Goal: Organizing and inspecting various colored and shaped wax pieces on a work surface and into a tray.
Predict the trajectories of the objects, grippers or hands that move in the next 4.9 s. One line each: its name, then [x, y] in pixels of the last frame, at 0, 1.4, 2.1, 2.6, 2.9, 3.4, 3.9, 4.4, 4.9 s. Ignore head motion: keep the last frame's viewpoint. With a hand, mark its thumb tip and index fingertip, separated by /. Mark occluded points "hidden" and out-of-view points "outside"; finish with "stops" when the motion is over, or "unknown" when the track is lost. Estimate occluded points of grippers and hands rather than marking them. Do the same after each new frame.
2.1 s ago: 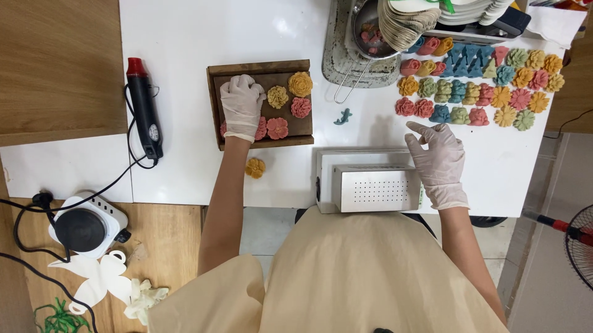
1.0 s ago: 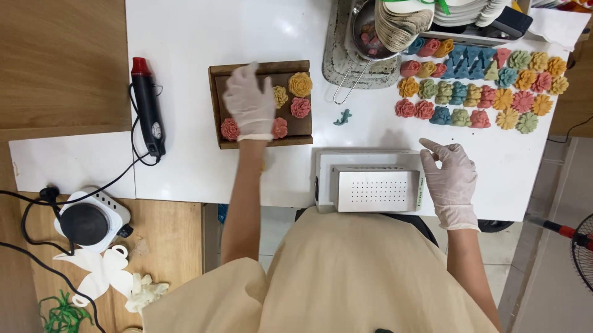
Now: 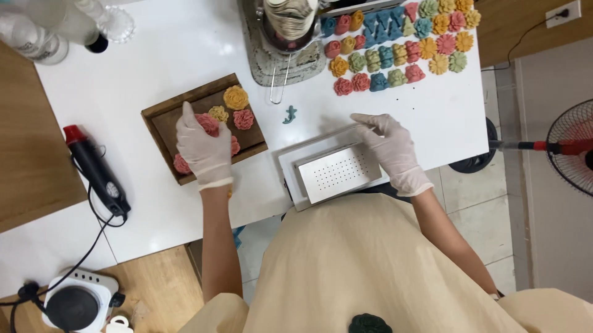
pink wax rose: [207, 124] [425, 85] [427, 81] [430, 92] stops
left hand: [222, 125]/[184, 105] [429, 131]/[411, 108] [423, 132]/[404, 113] [267, 178]/[251, 171] [192, 212]/[179, 204] [178, 178]/[148, 166] [185, 170]/[157, 158] [181, 170]/[146, 159] [187, 158]/[173, 157]
right hand: [360, 130]/[356, 117] [435, 79]/[429, 78] [441, 74]/[437, 72] [430, 89]/[425, 81] [339, 111]/[329, 102] [242, 147]/[230, 121] [220, 112]/[228, 78] [212, 114]/[223, 83] [224, 105]/[232, 92]

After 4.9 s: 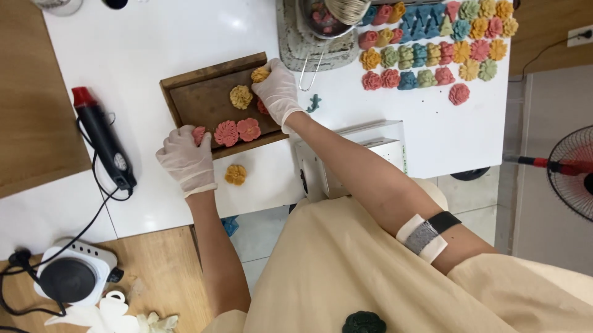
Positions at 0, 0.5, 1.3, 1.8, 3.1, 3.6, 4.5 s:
pink wax rose: [459, 93] [459, 93] [459, 93] [459, 93] [459, 93] [459, 93] [442, 106]
large pink wax rose: [198, 135] [205, 129] [412, 135] [445, 137] [454, 137] [480, 104] [478, 98]
large yellow wax rose: [260, 74] [388, 75] [464, 98] [457, 103] [468, 100] stops
left hand: [210, 135]/[195, 132] [194, 122]/[203, 125] [427, 125]/[423, 125] [459, 124]/[454, 128] [464, 126]/[455, 131] [463, 103]/[450, 114] [437, 114]/[424, 107]
right hand: [254, 84]/[264, 72] [390, 77]/[396, 59] [468, 96]/[467, 93] [474, 94]/[468, 91] [485, 87]/[480, 81] [501, 99]/[489, 98] [495, 95]/[490, 89]

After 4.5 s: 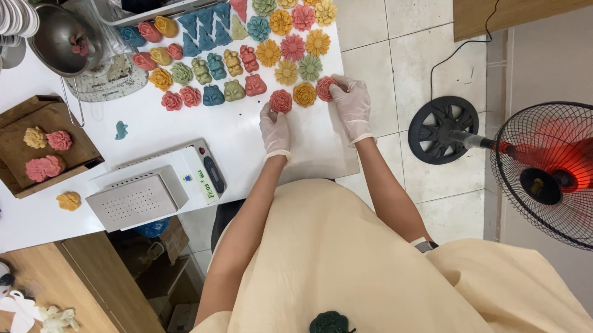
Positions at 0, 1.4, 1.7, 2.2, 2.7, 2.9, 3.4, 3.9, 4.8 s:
pink wax rose: [281, 102] [284, 100] [287, 99] [292, 88] stops
large pink wax rose: [326, 89] [321, 89] [327, 86] [338, 79] stops
large yellow wax rose: [304, 94] [304, 96] [304, 96] [315, 83] stops
golden yellow flat wax blossom: [69, 201] [69, 201] [69, 201] [69, 201] [69, 201] [69, 201] [71, 180] [78, 174] [80, 181]
pink flat wax blossom: [53, 166] [53, 166] [53, 166] [53, 166] [53, 166] [53, 166] [53, 166] [53, 166] [48, 150]
left hand: [278, 111]/[267, 101] [283, 111]/[273, 100] [294, 114]/[280, 107] [178, 168]/[192, 153] [8, 200]/[20, 191] [36, 191]/[29, 187] [83, 186]/[51, 176] [79, 179]/[57, 170] [81, 188]/[50, 180]
right hand: [332, 87]/[335, 78] [308, 110]/[302, 85] [302, 110]/[300, 82] [225, 119]/[216, 100] [152, 135]/[166, 122] [190, 132]/[207, 133] [204, 118]/[210, 122] [183, 129]/[200, 131] [36, 152]/[45, 134]

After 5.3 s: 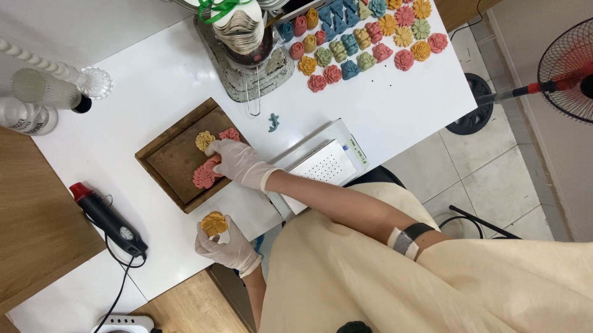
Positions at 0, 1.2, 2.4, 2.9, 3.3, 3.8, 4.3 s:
golden yellow flat wax blossom: [214, 223] [331, 107] [322, 112] stops
pink flat wax blossom: [214, 165] [345, 99] [338, 102] stops
pale yellow ruffled wax flower: [205, 141] [205, 141] [205, 141] [199, 147] [193, 158] [199, 165] [371, 105]
dark pink ruffled wax flower: [229, 135] [229, 135] [229, 135] [229, 135] [236, 137] [248, 141] [399, 85]
left hand: [228, 218]/[199, 224] [336, 117]/[329, 94] [289, 131]/[278, 124] [211, 156]/[181, 137] [205, 160]/[182, 147] [213, 165]/[188, 157] [374, 112]/[362, 92]
right hand: [218, 167]/[213, 152] [354, 96]/[351, 93] [361, 97]/[358, 96] [263, 152]/[256, 127] [219, 155]/[207, 134] [253, 153]/[234, 131] [393, 95]/[395, 76]

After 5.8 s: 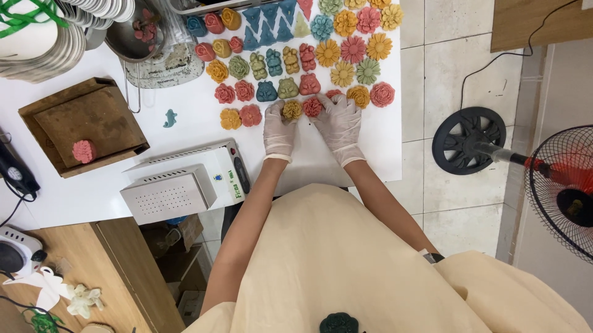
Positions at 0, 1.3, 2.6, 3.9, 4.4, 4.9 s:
pink wax chrysanthemum: [84, 151] [84, 137] [274, 111] [277, 105] stops
small teal wax anchor: [170, 118] [170, 118] [170, 118] [170, 118] [170, 118] [159, 124]
left hand: [296, 116]/[284, 101] [99, 144]/[66, 134] [244, 169]/[242, 133] [144, 139]/[138, 123] [155, 143]/[149, 128] [159, 137]/[143, 119]
right hand: [310, 120]/[319, 94] [268, 133]/[272, 118] [277, 114]/[279, 113] [283, 117]/[283, 115] [284, 115]/[284, 115] [281, 121]/[281, 117]

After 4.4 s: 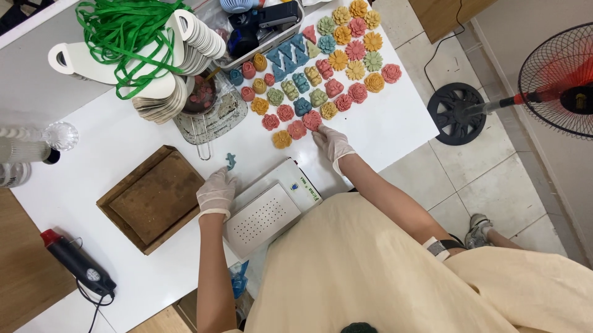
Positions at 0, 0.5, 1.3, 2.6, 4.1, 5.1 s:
small teal wax anchor: [230, 161] [230, 163] [233, 158] [401, 63] [391, 46] hidden
left hand: [235, 177]/[223, 169] [236, 171]/[219, 161] [238, 163]/[229, 162] [393, 111]/[386, 101] [364, 122]/[357, 114] [357, 122]/[351, 118]
right hand: [321, 125]/[320, 126] [322, 130]/[319, 127] [335, 143]/[330, 142] [408, 62]/[399, 63] [401, 37]/[402, 36] [399, 25]/[394, 24]

